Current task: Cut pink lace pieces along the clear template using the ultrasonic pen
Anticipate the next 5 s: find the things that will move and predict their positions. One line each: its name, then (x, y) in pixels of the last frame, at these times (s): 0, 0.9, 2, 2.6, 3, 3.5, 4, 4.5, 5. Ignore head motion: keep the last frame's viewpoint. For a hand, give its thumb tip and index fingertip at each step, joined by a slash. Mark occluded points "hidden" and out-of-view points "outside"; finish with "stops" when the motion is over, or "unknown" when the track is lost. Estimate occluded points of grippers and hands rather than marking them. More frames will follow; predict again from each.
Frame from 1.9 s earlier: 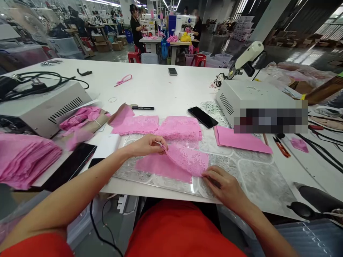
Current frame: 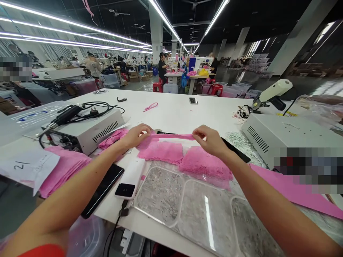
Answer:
pink lace piece: (171, 136) (208, 159) hidden hidden hidden hidden hidden hidden hidden
pink lace piece: hidden hidden hidden hidden (199, 156) (210, 150) (280, 184) (286, 234) (287, 235)
left hand: (150, 135)/(150, 138) (182, 167)/(181, 172) (180, 166)/(181, 168) (188, 157)/(187, 159) (184, 156)/(185, 157) (221, 161)/(208, 162) (247, 184)/(249, 186) (256, 228)/(268, 236) (268, 182)/(263, 175)
right hand: (194, 136)/(193, 139) (218, 180)/(216, 182) (209, 175)/(205, 177) (204, 160)/(200, 160) (193, 156)/(191, 159) (215, 143)/(214, 143) (326, 195)/(325, 204) outside (330, 209)/(321, 207)

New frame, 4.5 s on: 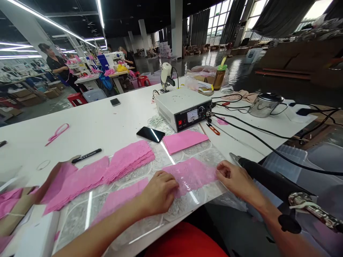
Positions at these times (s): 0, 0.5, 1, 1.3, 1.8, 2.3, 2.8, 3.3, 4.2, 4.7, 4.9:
plain pink fabric piece: hidden (185, 139) (185, 140) (184, 140) (187, 175) stops
left hand: (170, 191)/(178, 189) (176, 148)/(174, 143) (177, 144)/(175, 143) (172, 149)/(170, 152) (172, 188)/(171, 193) (172, 192)/(173, 194) (172, 196)/(171, 200) (169, 196)/(171, 203) (179, 193)/(178, 199) stops
right hand: (217, 172)/(218, 174) (198, 145)/(196, 146) (186, 147)/(185, 144) (193, 147)/(191, 148) (202, 180)/(200, 183) (209, 182)/(203, 182) stops

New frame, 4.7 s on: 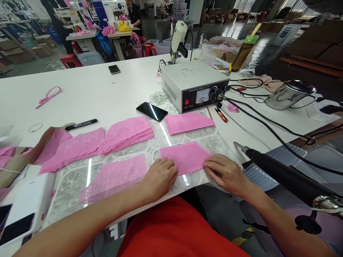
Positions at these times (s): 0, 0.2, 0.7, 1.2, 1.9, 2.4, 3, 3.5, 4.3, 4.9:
plain pink fabric piece: hidden hidden hidden hidden hidden hidden (197, 156) (179, 158) (103, 188) (116, 183)
left hand: (176, 172)/(174, 177) (175, 171)/(174, 177) (172, 171)/(173, 178) (171, 171)/(174, 176) (187, 151)/(189, 156) (187, 150)/(190, 156) (204, 153)/(205, 154) (174, 151)/(171, 153) (72, 201)/(92, 196) (84, 192)/(97, 193)
right hand: (208, 166)/(202, 167) (208, 167)/(202, 167) (209, 167)/(202, 167) (213, 164)/(207, 162) (213, 155)/(213, 159) (214, 153)/(214, 156) (210, 149)/(209, 152) (205, 157)/(202, 154) (136, 191)/(129, 193) (148, 159)/(147, 161)

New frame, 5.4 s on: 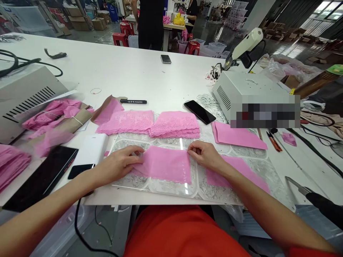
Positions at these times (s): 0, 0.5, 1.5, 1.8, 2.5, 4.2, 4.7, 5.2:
plain pink fabric piece: (240, 173) (240, 173) (240, 173) (230, 169) (235, 168) (232, 170) stops
black ultrasonic pen: (326, 207) (326, 207) (326, 207) (326, 207) (326, 207) (326, 207) outside outside
left hand: (133, 160)/(143, 164) (127, 160)/(143, 162) (155, 164)/(167, 155) (197, 171)/(209, 163) (222, 173)/(235, 162) (236, 169)/(250, 164) stops
right hand: (191, 151)/(190, 155) (190, 165)/(186, 166) (204, 182)/(196, 176) (259, 175)/(251, 168) (278, 182)/(271, 173) (279, 187)/(276, 179) unknown

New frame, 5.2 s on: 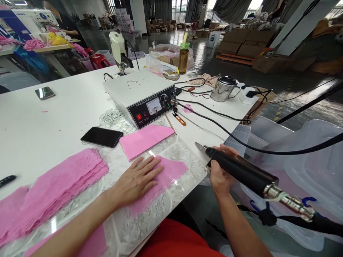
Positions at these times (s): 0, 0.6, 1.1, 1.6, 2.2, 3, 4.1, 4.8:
black ultrasonic pen: (243, 172) (265, 167) (257, 166) (255, 164) (221, 186) (161, 225) (144, 245) outside
left hand: (156, 181)/(165, 166) (156, 181)/(164, 167) (156, 182)/(164, 167) (156, 182)/(164, 167) (139, 190)/(148, 180) (138, 212)/(142, 196) outside/(99, 251) outside
right hand: (212, 158)/(226, 147) (237, 160)/(237, 156) (229, 159)/(229, 156) (225, 159)/(227, 156) unknown

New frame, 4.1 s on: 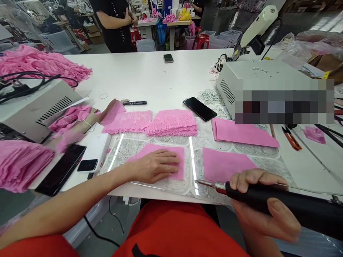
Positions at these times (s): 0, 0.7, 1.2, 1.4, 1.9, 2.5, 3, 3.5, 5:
black ultrasonic pen: (287, 205) (260, 199) (258, 197) (258, 197) (224, 183) (158, 168) (142, 166) (140, 165) (176, 135)
left hand: (171, 175)/(180, 171) (166, 185)/(178, 175) (166, 187)/(177, 176) (166, 187)/(177, 176) (144, 160)/(155, 156) (133, 162)/(139, 156) (135, 162)/(140, 155) (136, 162)/(140, 156) (140, 166)/(147, 158)
right hand: (273, 200)/(264, 184) (236, 191)/(231, 179) (234, 190)/(229, 177) (228, 187)/(226, 178) (222, 178)/(222, 168) (137, 165)/(142, 159) (126, 163)/(128, 158) (125, 162)/(127, 158) (158, 132)/(164, 128)

